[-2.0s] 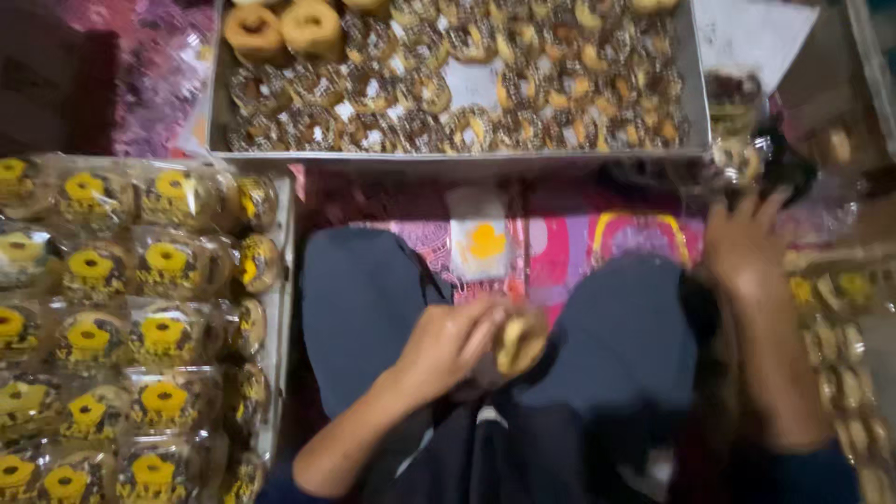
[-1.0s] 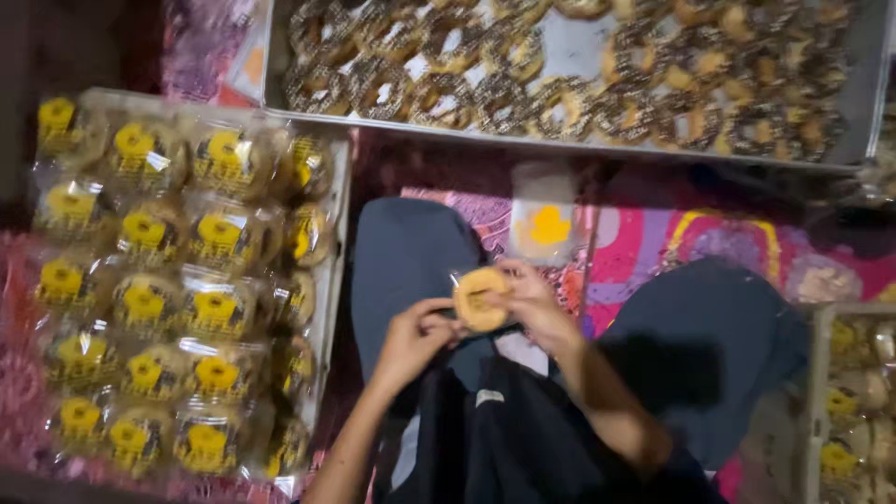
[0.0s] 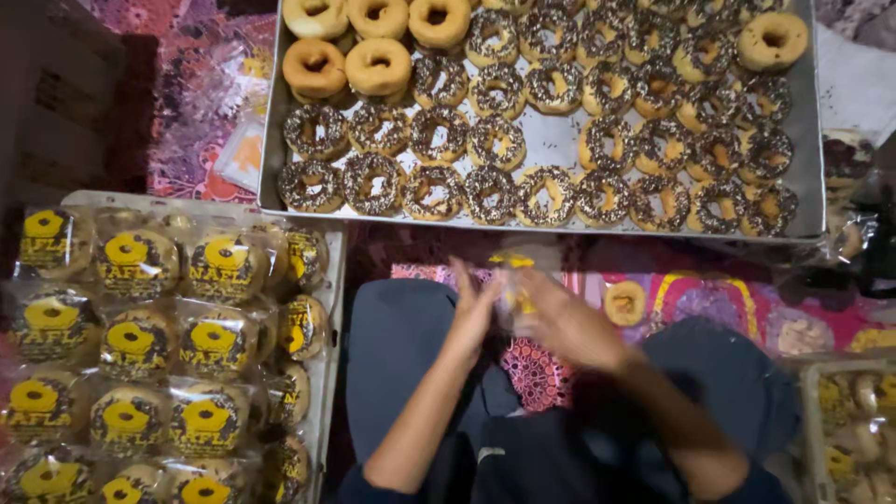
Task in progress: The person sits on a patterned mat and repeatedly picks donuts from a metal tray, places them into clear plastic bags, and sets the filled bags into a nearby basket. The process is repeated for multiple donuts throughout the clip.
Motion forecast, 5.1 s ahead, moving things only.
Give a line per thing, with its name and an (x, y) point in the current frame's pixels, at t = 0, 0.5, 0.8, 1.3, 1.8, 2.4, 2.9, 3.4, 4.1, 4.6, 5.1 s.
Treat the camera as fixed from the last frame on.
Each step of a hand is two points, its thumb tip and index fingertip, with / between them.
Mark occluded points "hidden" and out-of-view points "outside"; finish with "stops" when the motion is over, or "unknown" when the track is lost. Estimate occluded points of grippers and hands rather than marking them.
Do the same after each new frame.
chocolate sprinkle donut: (554, 87) (544, 90) (549, 316) (573, 323) (614, 438) (496, 374) (420, 334) (536, 302) (626, 302) stops
clear bag with yellow logo: (512, 284) (420, 264) (481, 276) (565, 312) (617, 430) (499, 379) (422, 345) (538, 304) (628, 303) stops
clear bag with yellow logo: hidden hidden hidden hidden hidden hidden hidden hidden (525, 307) (404, 291) (404, 299)
left hand: (498, 271)/(459, 258) (379, 252)/(415, 230) (451, 266)/(482, 243) (598, 346)/(569, 304) (622, 419)/(634, 401) outside/(670, 497) (405, 405)/(405, 401) (486, 408)/(468, 361) (514, 302)/(497, 270) (381, 277)/(408, 266) (367, 274)/(399, 258)
right hand: (524, 318)/(519, 280) (530, 131)/(561, 23) (551, 347)/(641, 270) (598, 386)/(717, 361) (684, 443)/(681, 421) outside/(580, 472) (468, 368)/(467, 358) (561, 313)/(572, 289) (507, 286)/(516, 290) (521, 177)/(546, 142) (508, 124)/(509, 145)

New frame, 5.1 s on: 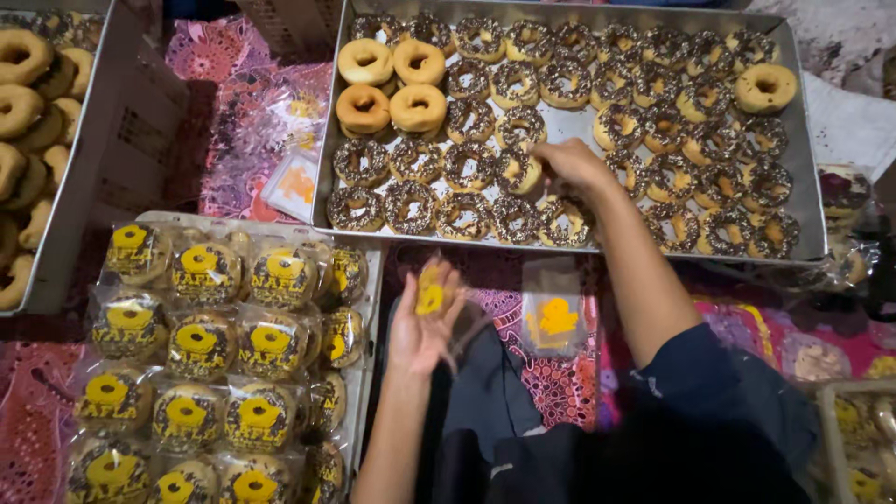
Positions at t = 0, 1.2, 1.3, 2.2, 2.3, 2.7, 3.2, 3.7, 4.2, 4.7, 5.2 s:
chocolate sprinkle donut: (519, 171) (647, 384) (659, 442) (592, 500) (577, 480) (440, 411) (643, 320) (659, 326) stops
clear bag with yellow logo: (437, 304) (628, 361) (639, 417) (587, 484) (573, 468) (439, 409) (641, 319) (658, 328) stops
chocolate sprinkle donut: (521, 129) (521, 129) (521, 129) (521, 129) (521, 129) (521, 129) (521, 129) (521, 129) (521, 129) (573, 290) (615, 375)
clear bag with yellow logo: hidden hidden hidden hidden hidden hidden hidden (551, 332) (463, 302) (455, 286) (578, 343)
left hand: (405, 277)/(434, 265) (630, 376)/(612, 340) (647, 429)/(649, 386) (566, 450)/(593, 431) (550, 437)/(562, 420) (418, 445)/(416, 441) (541, 376)/(525, 340) (549, 332)/(526, 303) (436, 291)/(457, 279) (431, 274)/(460, 255) (607, 352)/(593, 330)
right hand: (537, 145)/(537, 164) (680, 427)/(708, 414) (688, 422)/(685, 415) (608, 439)/(593, 434) (601, 415)/(579, 415) (475, 410)/(474, 414) (656, 328)/(668, 322) (523, 306)/(528, 303) (526, 330)/(512, 314) (569, 320)/(634, 215) (678, 416)/(741, 376)

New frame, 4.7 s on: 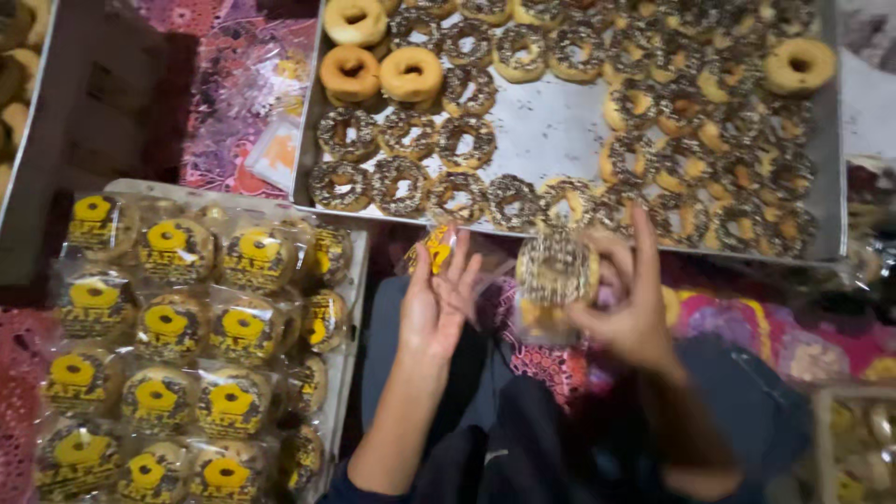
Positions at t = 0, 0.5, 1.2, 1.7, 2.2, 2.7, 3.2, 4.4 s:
chocolate sprinkle donut: (556, 269) (584, 343) outside (558, 497) (450, 374) (664, 324) (664, 324) (575, 364)
clear bag with yellow logo: (448, 258) (569, 326) outside (555, 484) (449, 373) (663, 323) (664, 324) (575, 364)
left hand: (420, 243)/(453, 225) (596, 337)/(584, 313) outside (546, 455)/(556, 448) (434, 408)/(427, 395) (665, 344)/(629, 306) (663, 344)/(646, 335) (579, 340)/(583, 339)
right hand: (557, 301)/(637, 192) (662, 410)/(734, 373) outside/(698, 498) (579, 466)/(559, 444) (476, 378)/(479, 366) (687, 348)/(703, 324) outside (723, 449)/(712, 412)

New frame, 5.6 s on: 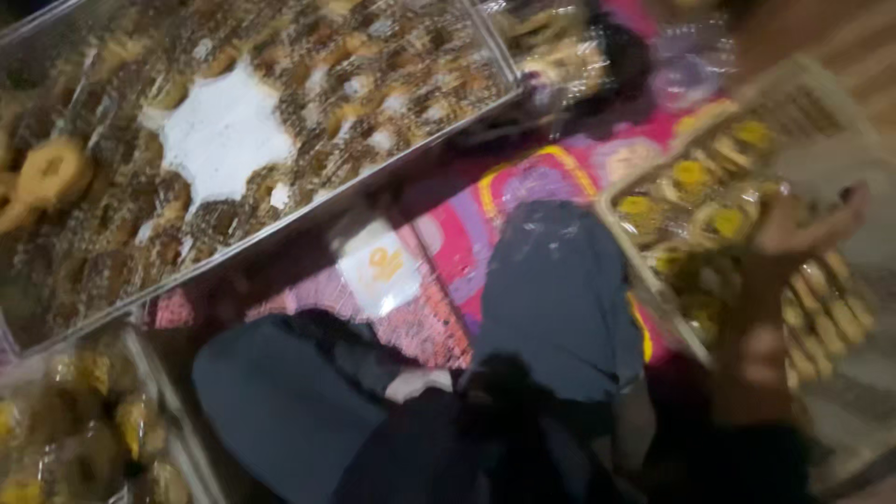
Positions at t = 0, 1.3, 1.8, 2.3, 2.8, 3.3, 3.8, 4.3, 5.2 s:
chocolate sprinkle donut: (150, 189) (150, 189) (150, 189) (150, 189) (223, 214) (310, 318) (381, 374) (337, 383) (285, 393)
clear bag with yellow logo: hidden (372, 268) (289, 273) (181, 372) (173, 296) (277, 304) (371, 370) (328, 382) (276, 398)
left hand: (424, 361)/(431, 343) (360, 280)/(321, 237) (250, 286)/(276, 270) (140, 373)/(160, 346) (115, 301)/(142, 266) (269, 313)/(262, 274) (365, 382)/(342, 344) (399, 484)/(414, 465) (270, 434)/(261, 421)
right hand: (775, 183)/(806, 174) (347, 243)/(350, 235) (297, 343)/(277, 295) (87, 159)/(142, 161) (230, 198)/(216, 216) (323, 342)/(315, 288) (365, 354)/(360, 348) (458, 347)/(397, 295) (292, 381)/(296, 372)

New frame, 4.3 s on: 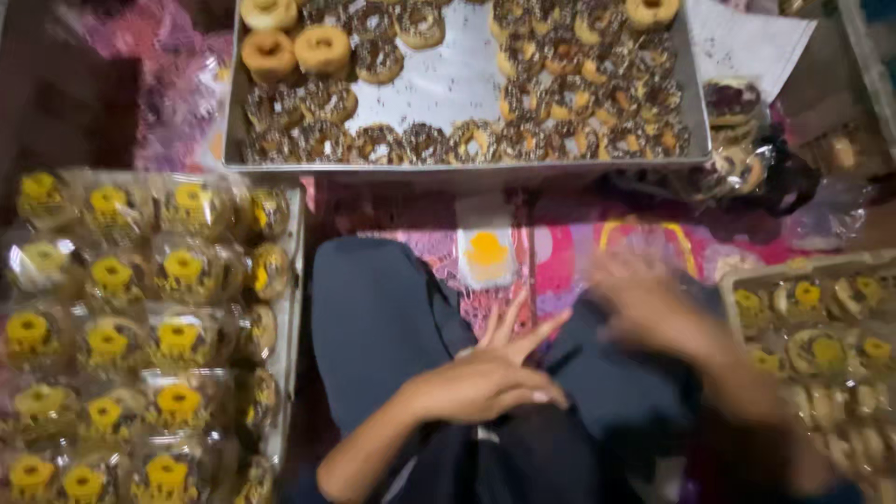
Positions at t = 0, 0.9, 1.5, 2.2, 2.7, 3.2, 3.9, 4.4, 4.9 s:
chocolate sprinkle donut: (466, 304) (377, 303) (502, 252) (566, 215) stops
clear bag with yellow logo: (463, 298) (373, 300) (501, 248) (566, 216) stops
golden donut with sprinkled side: (321, 49) (321, 49) (321, 49) (321, 49) (321, 49) (458, 200) (522, 259) (560, 327) (491, 312)
clear bag with yellow logo: hidden hidden hidden (499, 260) (351, 245) (367, 213) (513, 245) (557, 313) (491, 305)
left hand: (546, 392)/(557, 386) (361, 325)/(354, 312) (388, 256)/(389, 260) (474, 251)/(459, 219) (311, 208)/(340, 194) (316, 178)/(347, 162) (524, 245)/(535, 239) (559, 296)/(569, 291) (546, 373)/(562, 364)
right hand: (601, 320)/(574, 251) (397, 292)/(401, 288) (516, 256)/(525, 239) (460, 224)/(467, 225) (366, 163)/(363, 163) (454, 160)/(437, 158) (545, 270)/(581, 216) (597, 299)/(591, 276) (552, 383)/(531, 341)

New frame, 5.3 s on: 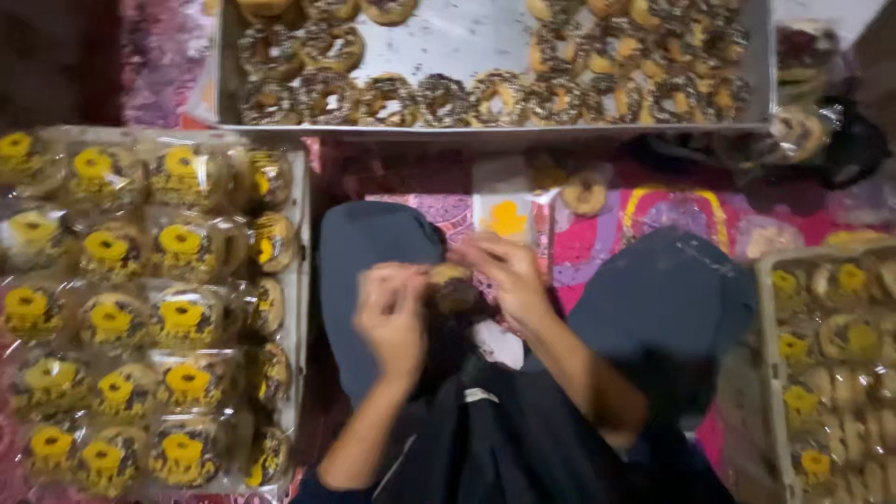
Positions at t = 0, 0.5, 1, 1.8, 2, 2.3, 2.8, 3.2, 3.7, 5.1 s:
golden donut with sprinkled side: (451, 287) (520, 265) (584, 197) stops
clear bag with yellow logo: (451, 284) (520, 265) (584, 197) stops
pale donut with sprinkled side: outside outside outside outside outside outside outside (506, 240) (558, 265) (531, 350)
clear bag with yellow logo: hidden hidden (538, 195) (461, 231) (415, 226) (374, 204) (396, 183) (434, 170) (539, 237) (529, 347)
left hand: (414, 291)/(411, 290) (482, 291)/(474, 269) (522, 185)/(520, 176) (448, 212)/(476, 211) (400, 209)/(400, 190) (345, 177)/(371, 165) (368, 162)/(395, 160) (403, 151)/(431, 144) (551, 242)/(549, 214) (522, 331)/(547, 319)
right hand: (471, 268)/(459, 266) (540, 272)/(544, 256) (605, 198)/(619, 186) (454, 263)/(455, 246) (432, 245)/(427, 220) (350, 148)/(333, 142) outside (522, 231)/(500, 210) (572, 282)/(585, 230) (621, 281)/(608, 215)

